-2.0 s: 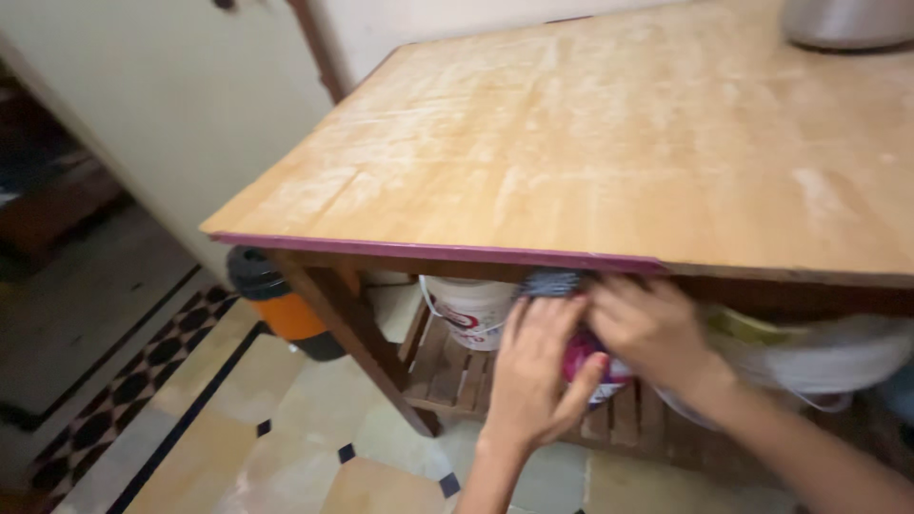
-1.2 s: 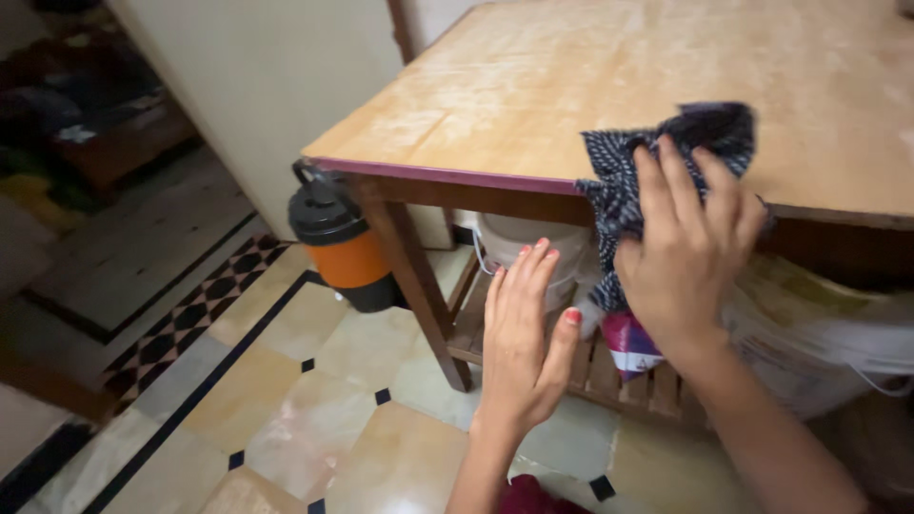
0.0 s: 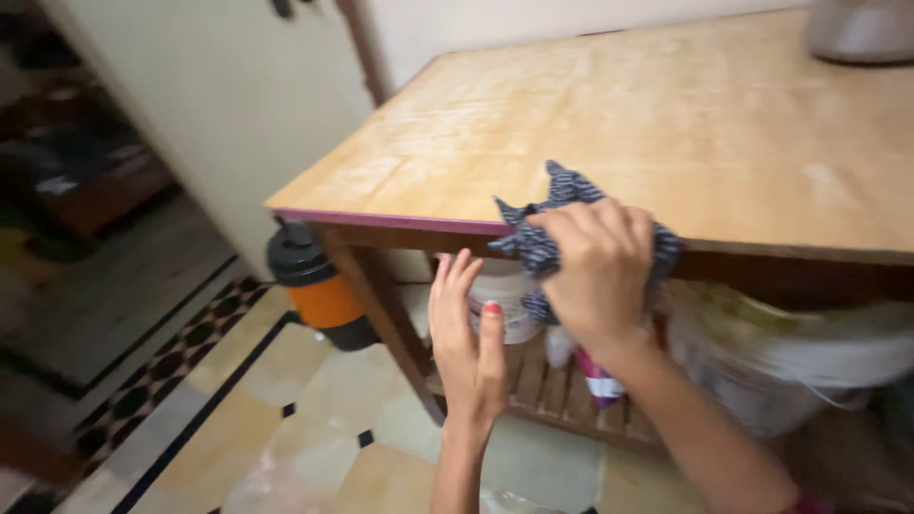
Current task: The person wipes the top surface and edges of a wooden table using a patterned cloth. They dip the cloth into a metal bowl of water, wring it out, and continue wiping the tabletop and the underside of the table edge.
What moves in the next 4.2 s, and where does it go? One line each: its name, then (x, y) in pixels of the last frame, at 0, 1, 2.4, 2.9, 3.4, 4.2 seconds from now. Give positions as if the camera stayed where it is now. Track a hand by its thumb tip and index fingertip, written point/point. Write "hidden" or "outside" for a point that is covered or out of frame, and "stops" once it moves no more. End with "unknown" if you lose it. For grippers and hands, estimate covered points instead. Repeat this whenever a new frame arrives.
dark blue patterned cloth: (571, 228) outside (505, 213) (412, 220) (372, 285) (332, 303)
left hand: (488, 304)/(471, 264) outside (358, 366)/(331, 330) (316, 311)/(307, 286) (334, 334)/(332, 316) (329, 351)/(332, 336)
right hand: (547, 240)/(531, 219) outside (489, 218)/(492, 206) (351, 244)/(390, 202) (347, 300)/(354, 262) (322, 317)/(315, 304)

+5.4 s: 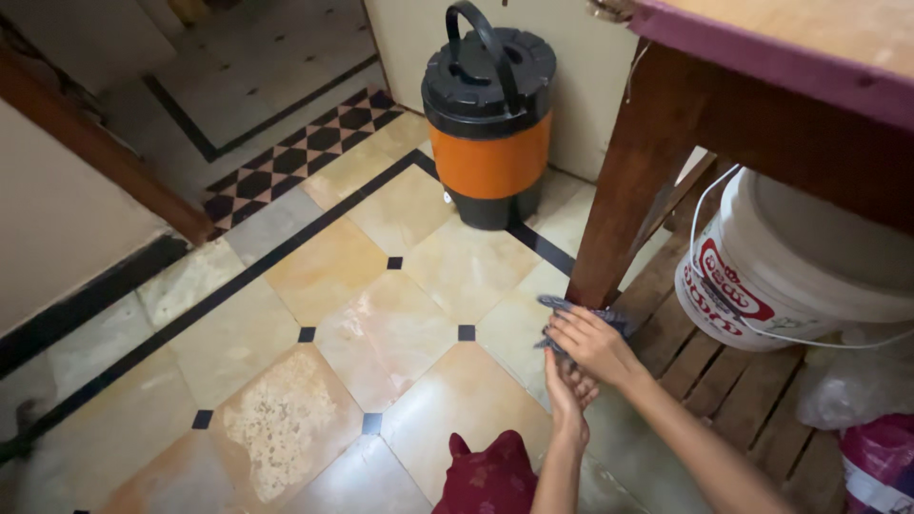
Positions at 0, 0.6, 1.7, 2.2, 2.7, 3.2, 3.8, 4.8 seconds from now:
dark blue patterned cloth: (578, 323) (637, 368) (610, 313) (592, 315) (631, 317) (600, 333) (653, 368) (691, 366)
left hand: (547, 349)/(577, 350) (577, 384)/(589, 352) (542, 351)/(578, 326) (531, 356)/(569, 332) (633, 383)/(610, 343) (634, 389)/(618, 354) (683, 433)/(661, 382) (728, 424)/(690, 379)
right hand: (564, 344)/(550, 326) (640, 378)/(654, 328) (595, 322)/(632, 287) (577, 326)/(611, 296) (604, 334)/(619, 292) (605, 356)/(604, 322) (647, 400)/(653, 364) (676, 386)/(684, 353)

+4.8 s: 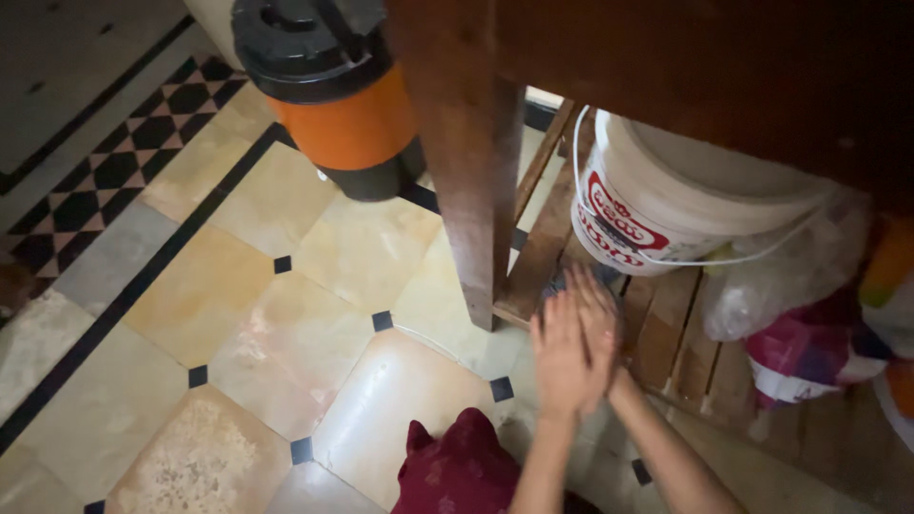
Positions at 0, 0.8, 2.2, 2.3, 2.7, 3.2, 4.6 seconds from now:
dark blue patterned cloth: (578, 283) (671, 369) (405, 315) (404, 316) (388, 286) (335, 174) (431, 152)
left hand: (609, 338)/(574, 298) (669, 423)/(650, 396) (345, 331)/(342, 322) (342, 331)/(341, 320) (372, 323)/(362, 306) (316, 306)/(332, 234) (355, 197)/(301, 115)
right hand: (565, 306)/(572, 270) (656, 395)/(666, 372) (422, 347)/(405, 326) (418, 343)/(404, 324) (402, 317)/(386, 287) (348, 234)/(366, 159) (424, 195)/(459, 164)

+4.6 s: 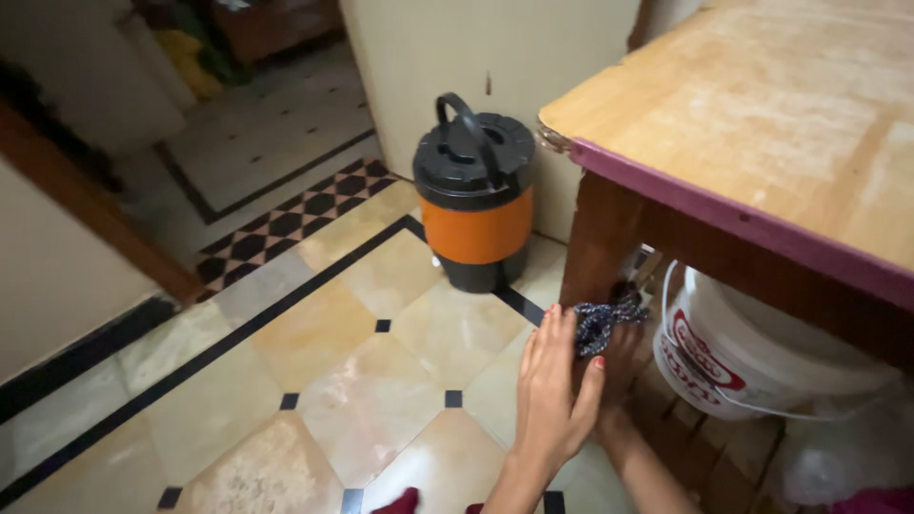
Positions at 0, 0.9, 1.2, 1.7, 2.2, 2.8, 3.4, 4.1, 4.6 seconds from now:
dark blue patterned cloth: (603, 323) (702, 302) (602, 249) outside (736, 291) (806, 336) outside outside outside
left hand: (596, 362)/(567, 310) (604, 347)/(571, 284) (586, 331)/(547, 267) (795, 334)/(743, 232) (725, 322)/(707, 248) (913, 463)/(872, 352) outside outside outside
right hand: (597, 353)/(623, 333) (662, 344)/(750, 273) (596, 265)/(600, 227) outside (740, 275)/(783, 277) (805, 359)/(830, 345) outside outside outside

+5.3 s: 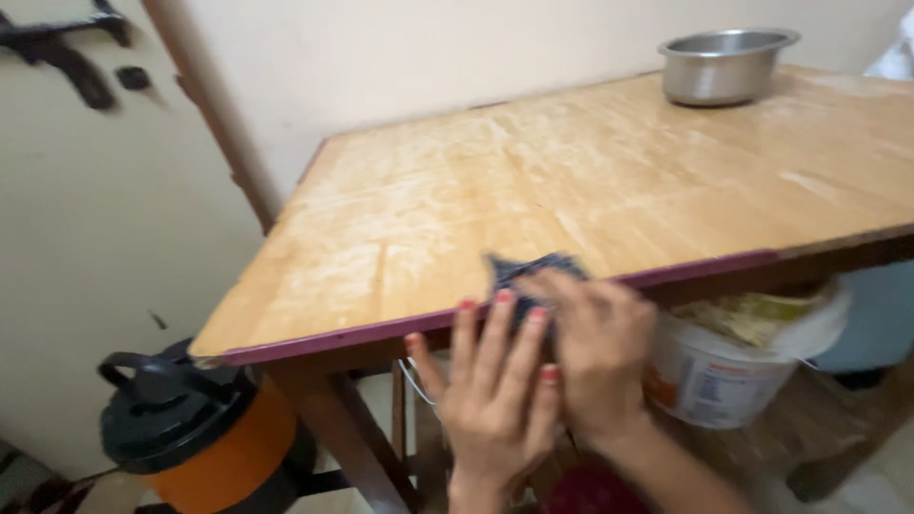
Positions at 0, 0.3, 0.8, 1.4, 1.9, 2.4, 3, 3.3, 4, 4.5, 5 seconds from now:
dark blue patterned cloth: (534, 281) (285, 333) (558, 288) (353, 355) (450, 301) (619, 242) (856, 188) outside outside outside outside
left hand: (539, 361)/(526, 311) (232, 397)/(226, 342) (590, 352)/(569, 293) (269, 409)/(246, 362) (456, 365)/(439, 325) (696, 311)/(647, 235) (895, 243)/(849, 166) outside outside outside outside
right hand: (518, 313)/(529, 278) (248, 369)/(256, 347) (568, 321)/(566, 290) (280, 406)/(279, 373) (459, 349)/(450, 319) (638, 289)/(642, 255) (889, 190)/(889, 153) outside outside outside outside

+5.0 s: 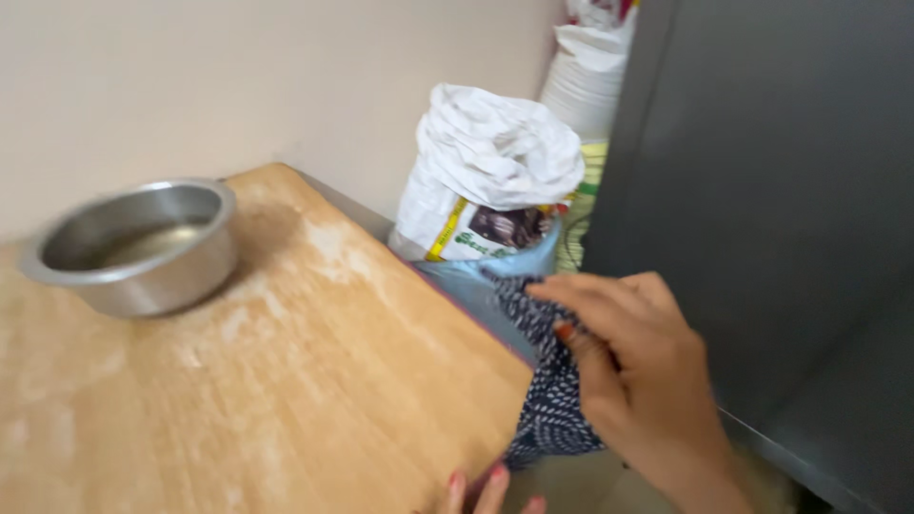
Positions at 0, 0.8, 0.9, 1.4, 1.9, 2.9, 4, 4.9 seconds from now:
dark blue patterned cloth: (550, 364) (431, 380) (414, 346) (401, 400) (422, 329) (421, 268) (436, 408) outside
left hand: (530, 477)/(502, 438) (460, 475)/(435, 434) (458, 486)/(421, 436) (389, 501)/(353, 481) (459, 477)/(444, 466) (579, 417)/(560, 405) (575, 423)/(559, 405) outside
right hand: (573, 336)/(538, 294) (454, 412)/(441, 375) (424, 373)/(420, 335) (434, 441)/(404, 407) (438, 352)/(412, 330) (440, 279)/(427, 257) (508, 436)/(463, 406) outside

